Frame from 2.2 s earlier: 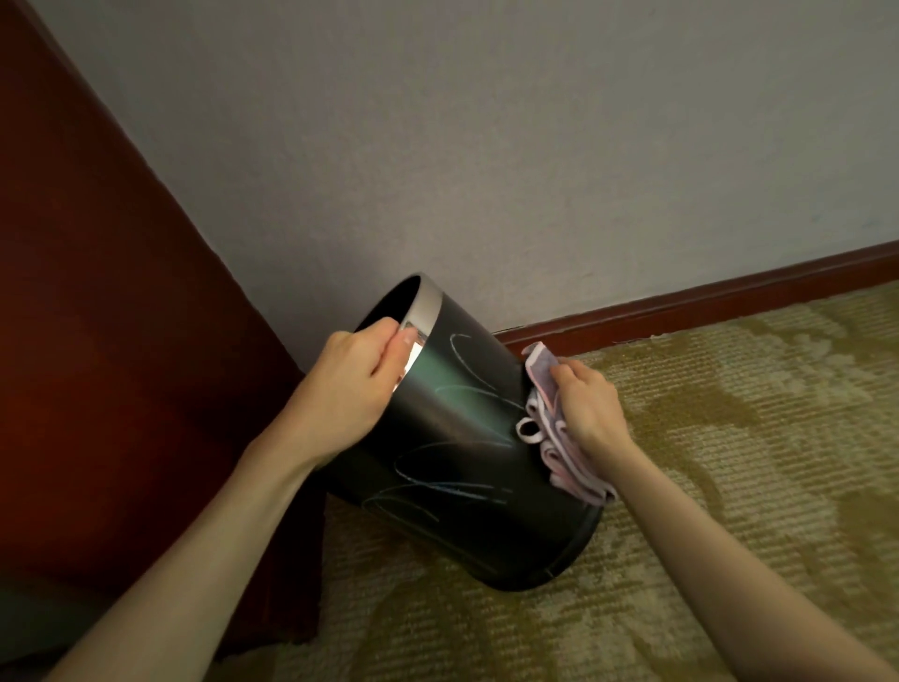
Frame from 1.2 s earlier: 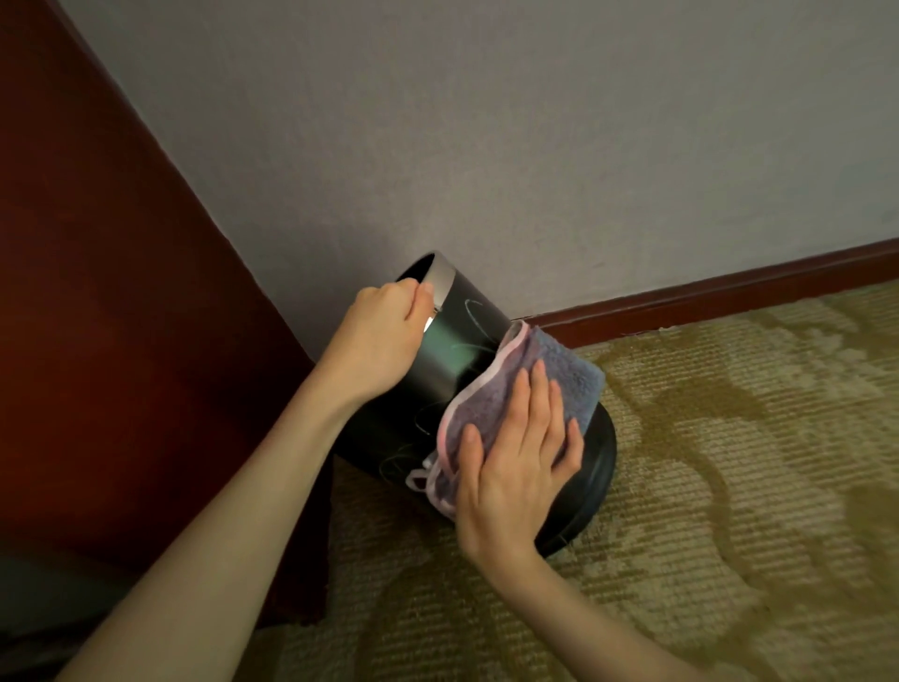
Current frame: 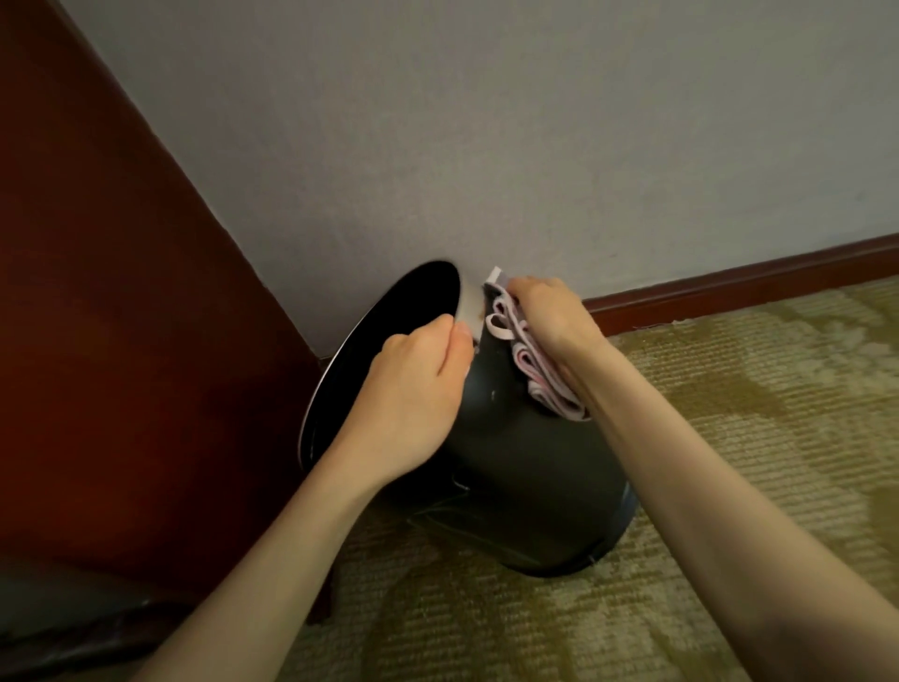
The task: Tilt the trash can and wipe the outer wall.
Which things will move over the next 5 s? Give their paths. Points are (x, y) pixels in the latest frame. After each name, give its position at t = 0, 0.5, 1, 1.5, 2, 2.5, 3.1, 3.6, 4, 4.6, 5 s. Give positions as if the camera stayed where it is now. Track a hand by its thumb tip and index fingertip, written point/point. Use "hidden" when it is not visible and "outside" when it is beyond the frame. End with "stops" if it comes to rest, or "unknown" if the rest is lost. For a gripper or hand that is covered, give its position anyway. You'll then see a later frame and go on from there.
black trash can with silver rim: (475, 422) (480, 404) (464, 401) (473, 421) (476, 422) (468, 416) (489, 404) (524, 416) (584, 425) (580, 439) (558, 451)
blue-purple rag with pink trim: (528, 352) (487, 353) (513, 372) (533, 371) (584, 404) (545, 377) (592, 396) (646, 469) (669, 509) (670, 509) (664, 465)
left hand: (463, 323)/(453, 376) (421, 271)/(417, 304) (454, 276)/(450, 316) (461, 300)/(446, 350) (441, 295)/(410, 341) (444, 289)/(437, 333) (511, 269)/(502, 315) (652, 342)/(630, 371) (722, 483)/(682, 477) (626, 506)/(548, 504) (638, 457)/(556, 481)
right hand: (503, 277)/(498, 315) (458, 366)/(494, 313) (484, 385)/(524, 331) (534, 297)/(523, 319) (578, 340)/(567, 353) (546, 324)/(536, 306) (596, 364)/(599, 332) (658, 420)/(656, 409) (684, 460)/(678, 446) (680, 459)/(677, 442) (671, 428)/(669, 410)

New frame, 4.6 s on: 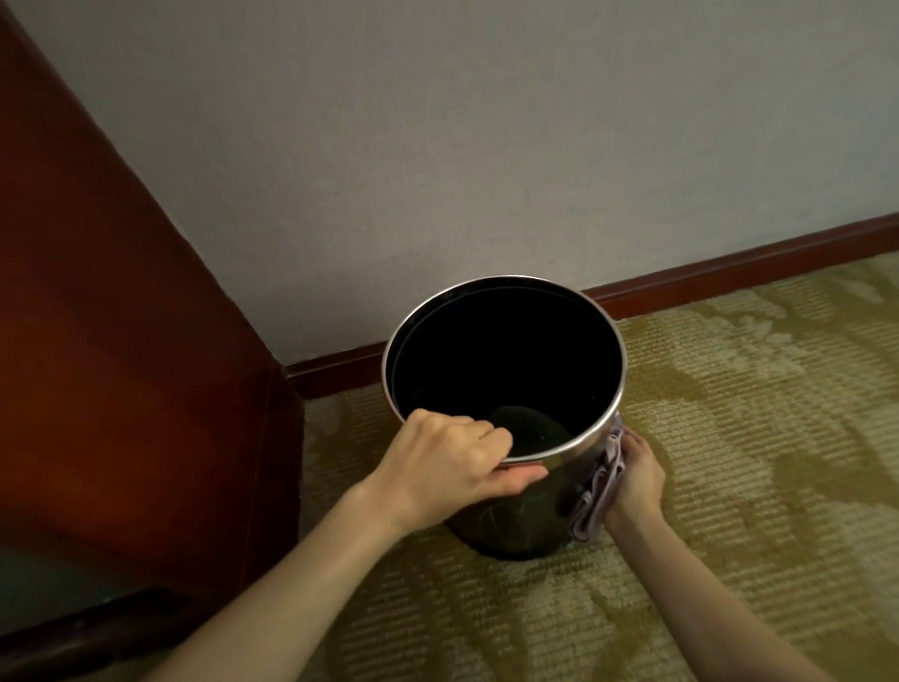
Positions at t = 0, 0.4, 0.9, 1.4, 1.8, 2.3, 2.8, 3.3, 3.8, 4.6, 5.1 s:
black trash can with silver rim: (504, 408) (480, 413) (418, 412) (414, 405) (408, 394) (413, 382) (402, 395) (400, 398) (407, 384) (407, 399) (421, 388)
blue-purple rag with pink trim: (603, 481) (594, 441) (512, 384) (513, 396) (495, 370) (495, 382) (496, 379) (485, 373) (449, 365) (449, 331) (425, 338)
left hand: (540, 460)/(480, 466) (542, 413)/(480, 439) (387, 291)/(357, 357) (382, 292)/(355, 337) (350, 278)/(335, 329) (373, 264)/(356, 315) (360, 287)/(347, 338) (343, 286)/(339, 335) (365, 278)/(347, 327) (375, 299)/(371, 339) (368, 272)/(374, 311)
right hand: (609, 436)/(607, 422) (598, 407)/(597, 392) (508, 369)/(504, 324) (509, 350)/(501, 332) (479, 318)/(469, 319) (463, 399)/(482, 363) (485, 344)/(485, 340) (480, 314)/(473, 330) (406, 385)/(428, 350) (408, 271)/(412, 295) (380, 347)/(401, 309)

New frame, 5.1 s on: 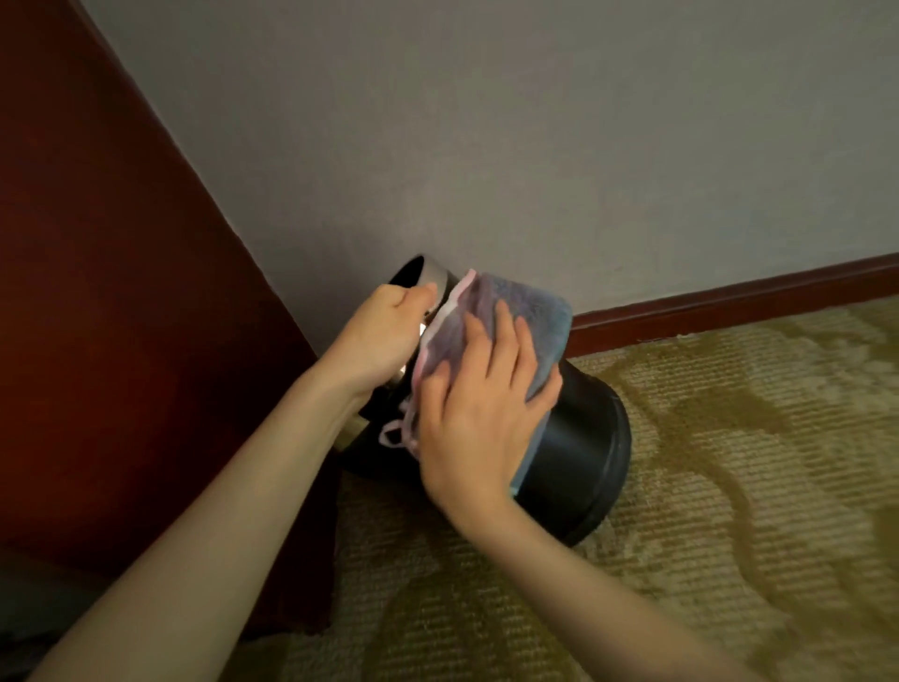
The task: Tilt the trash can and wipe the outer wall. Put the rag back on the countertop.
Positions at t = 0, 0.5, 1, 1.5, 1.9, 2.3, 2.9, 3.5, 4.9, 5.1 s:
black trash can with silver rim: (485, 415) (486, 413) (464, 418) (445, 417) (432, 413) (438, 412) (483, 420) (585, 430) (613, 374) (613, 374)
blue-purple rag with pink trim: (492, 359) (486, 377) (517, 372) (541, 388) (482, 396) (545, 389) (639, 426) (823, 423) (497, 71) hidden
left hand: (432, 282)/(436, 326) (447, 275)/(451, 319) (413, 297)/(420, 337) (372, 298)/(376, 349) (346, 307)/(355, 348) (363, 292)/(384, 325) (458, 289)/(448, 337) (756, 419)/(713, 413) (379, 5)/(356, 24) unknown
right hand: (442, 367)/(465, 324) (436, 415)/(470, 353) (504, 325)/(499, 311) (512, 372)/(523, 346) (426, 483)/(435, 382) (523, 465)/(513, 391) (643, 414)/(630, 371) (832, 424)/(835, 357) (572, 58)/(512, 29) unknown

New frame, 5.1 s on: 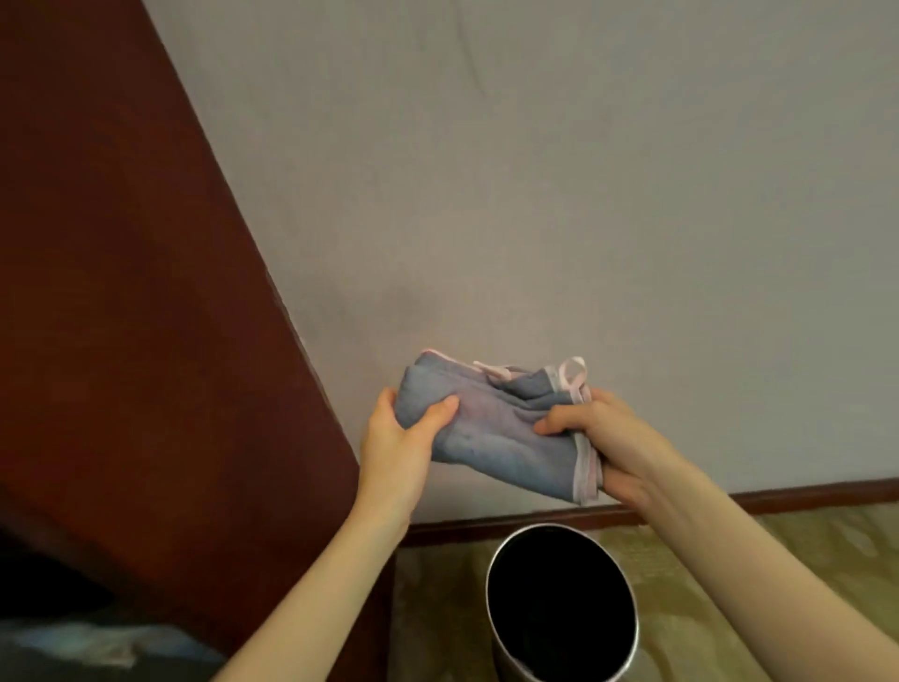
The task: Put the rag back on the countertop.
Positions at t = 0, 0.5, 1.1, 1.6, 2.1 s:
blue-purple rag with pink trim: (499, 427) outside hidden outside outside
left hand: (456, 400)/(437, 394) outside unknown
right hand: (535, 439)/(513, 402) outside unknown

